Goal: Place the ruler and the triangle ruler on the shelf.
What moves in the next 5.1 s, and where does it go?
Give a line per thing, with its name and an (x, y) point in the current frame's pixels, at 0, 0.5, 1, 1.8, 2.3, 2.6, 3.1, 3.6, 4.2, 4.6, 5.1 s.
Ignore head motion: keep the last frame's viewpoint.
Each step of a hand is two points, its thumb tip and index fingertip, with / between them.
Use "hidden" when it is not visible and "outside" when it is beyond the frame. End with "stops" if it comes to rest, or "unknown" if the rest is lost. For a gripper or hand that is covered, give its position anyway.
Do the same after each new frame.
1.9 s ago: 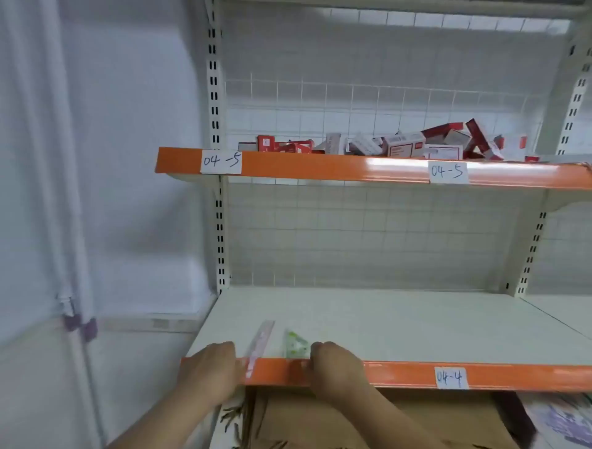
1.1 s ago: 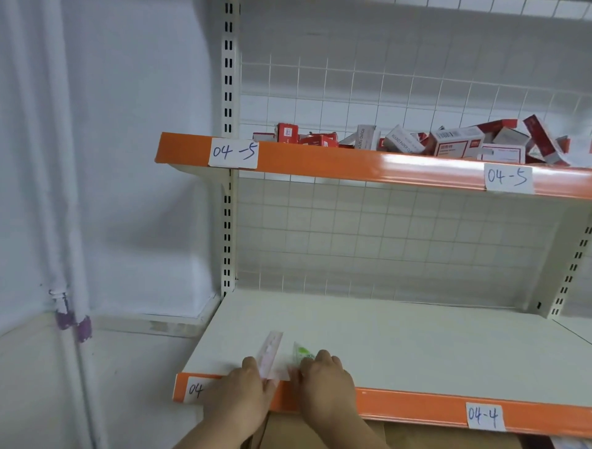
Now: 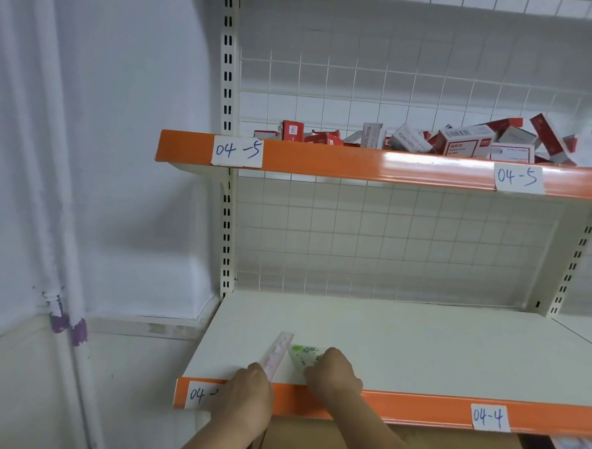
pink straight ruler: (276, 358) (307, 340) (462, 361) outside outside outside outside outside outside outside outside
green-patterned triangle ruler: (306, 357) (338, 347) (502, 387) outside outside outside outside outside outside outside outside
left hand: (267, 375)/(267, 372) (293, 358)/(292, 366) (441, 376)/(437, 380) outside outside outside outside outside outside outside outside
right hand: (314, 365)/(318, 362) (344, 365)/(352, 366) (505, 409)/(510, 419) outside outside outside outside outside outside outside outside

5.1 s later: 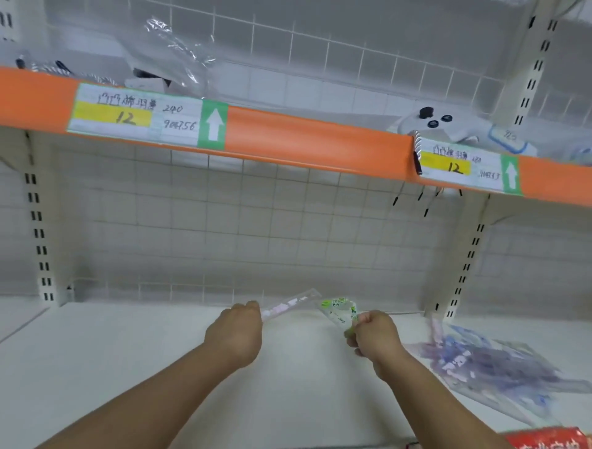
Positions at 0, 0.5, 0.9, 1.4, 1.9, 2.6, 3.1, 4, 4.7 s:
pink straight ruler: (287, 306) (249, 363) (235, 389) (221, 392) stops
green-patterned triangle ruler: (340, 311) (334, 334) (324, 383) (315, 390) (319, 388) (319, 381) (315, 381) (329, 391) (234, 332)
left hand: (248, 324)/(252, 317) (201, 364)/(209, 369) (194, 388)/(204, 375) (149, 417)/(137, 377) (147, 422)/(138, 382) (150, 418)/(131, 391) (147, 420)/(130, 398) (149, 417)/(129, 402) (144, 419)/(126, 396)
right hand: (360, 331)/(354, 325) (352, 350)/(348, 345) (351, 378)/(342, 381) (317, 401)/(321, 389) (320, 393)/(320, 377) (325, 394)/(311, 370) (315, 394)/(309, 366) (317, 394)/(313, 371) (232, 340)/(230, 320)

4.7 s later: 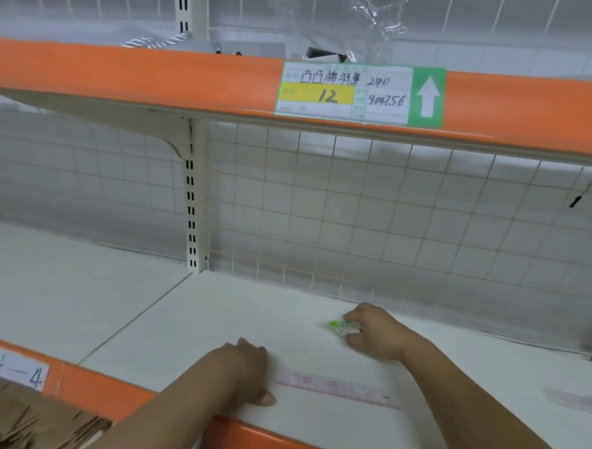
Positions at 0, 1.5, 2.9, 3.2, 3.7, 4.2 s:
pink straight ruler: (337, 389) (328, 386) (433, 359) (440, 349) (443, 349) (441, 337)
left hand: (270, 392)/(253, 366) (272, 392)/(256, 362) (376, 394)/(354, 358) (375, 397)/(354, 365) (372, 398)/(350, 369) (371, 398)/(350, 367)
right hand: (345, 335)/(341, 314) (341, 406)/(339, 378) (435, 372)/(427, 355) (442, 357)/(434, 348) (424, 346)/(425, 347) (419, 343)/(421, 335)

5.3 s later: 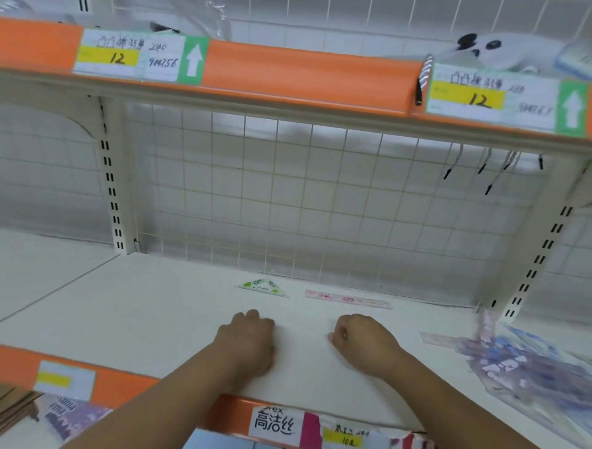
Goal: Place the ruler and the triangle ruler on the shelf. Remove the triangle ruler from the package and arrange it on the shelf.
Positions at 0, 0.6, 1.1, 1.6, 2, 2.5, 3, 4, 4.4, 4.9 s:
clear triangle ruler: hidden hidden hidden (535, 418) (535, 418) (530, 408) (533, 390) (511, 356) (506, 365) (404, 366)
clear triangle ruler: hidden hidden hidden (540, 342) (540, 342) (540, 342) (549, 346) (562, 351) (542, 351) (459, 350)
pile of bluish transparent rulers and packaging: (532, 375) (532, 375) (532, 375) (462, 367) (459, 366) (467, 368) (499, 376) (524, 368) stops
left hand: (269, 343)/(269, 325) (310, 348)/(304, 321) (423, 362)/(403, 331) (518, 382)/(483, 357) (526, 387)/(485, 357) (525, 397)/(481, 360) (501, 360)/(508, 360) (515, 367)/(473, 321) (523, 381)/(474, 330) (409, 383)/(379, 321)
right hand: (331, 331)/(344, 342) (375, 349)/(387, 366) (473, 363)/(487, 378) (577, 368)/(566, 362) (546, 377)/(534, 355) (554, 387)/(541, 352) (583, 360)/(572, 362) (569, 364)/(555, 336) (553, 363)/(534, 336) (461, 359)/(441, 330)

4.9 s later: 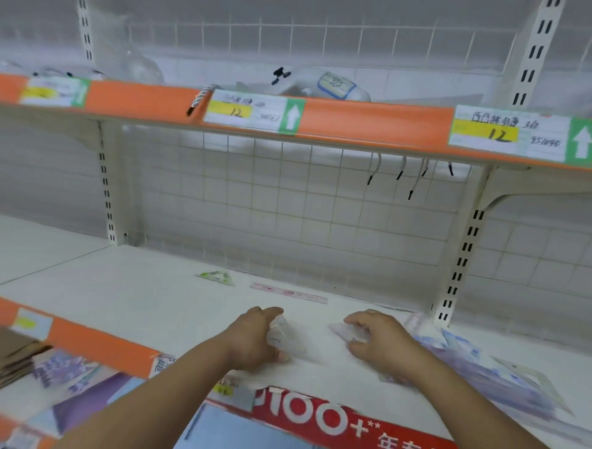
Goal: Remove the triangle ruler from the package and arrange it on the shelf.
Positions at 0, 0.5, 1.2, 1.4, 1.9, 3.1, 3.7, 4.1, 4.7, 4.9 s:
clear triangle ruler: (289, 339) (142, 306) (119, 298) (98, 292) (80, 287) (53, 278) (103, 267) (122, 255) (99, 244) (88, 240)
clear triangle ruler: (352, 334) (207, 322) (152, 294) (121, 293) (98, 294) (40, 267) stops
left hand: (292, 354)/(286, 304) (153, 323)/(168, 277) (129, 320)/(147, 285) (109, 315)/(135, 282) (94, 314)/(113, 294) (57, 310)/(78, 287) (59, 308)/(81, 284) (60, 309)/(77, 287) stops
right hand: (350, 341)/(343, 317) (220, 330)/(225, 307) (177, 309)/(183, 292) (157, 310)/(164, 293) (147, 313)/(151, 302) (83, 302)/(98, 301) (133, 287)/(143, 291) (157, 269)/(158, 280) (150, 267)/(143, 269) (138, 291)/(152, 287)

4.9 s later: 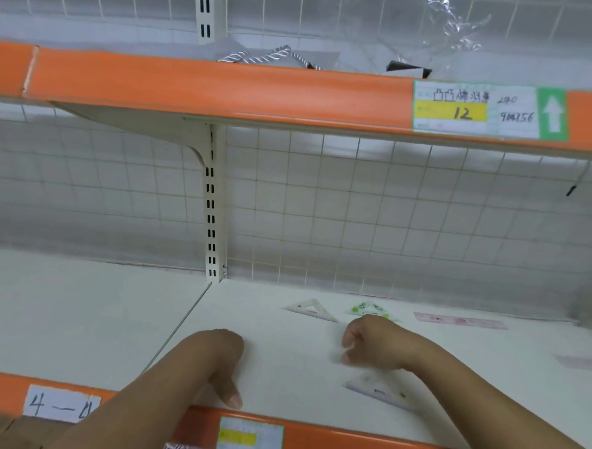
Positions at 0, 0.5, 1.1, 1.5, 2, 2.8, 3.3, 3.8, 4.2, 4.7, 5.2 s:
clear triangle ruler: (380, 389) (380, 390) (374, 369) (344, 345) (320, 307) (307, 303) (306, 305) (305, 306) (314, 307) stops
left hand: (240, 398)/(228, 353) (242, 398)/(226, 365) (242, 398)/(229, 357) (242, 396)/(227, 362) (241, 396)/(229, 358) (235, 398)/(223, 367) (237, 397)/(223, 366) (235, 399)/(228, 360) (251, 368)/(236, 346) (324, 348)/(314, 346) (483, 385)/(458, 376)
right hand: (339, 355)/(341, 344) (377, 402)/(376, 359) (385, 370)/(374, 362) (350, 333)/(350, 334) (310, 322)/(328, 293) (300, 315)/(317, 302) (305, 307)/(318, 308) (302, 311)/(303, 304) (321, 335)/(330, 341) (374, 365)/(382, 369) (547, 401)/(557, 414)

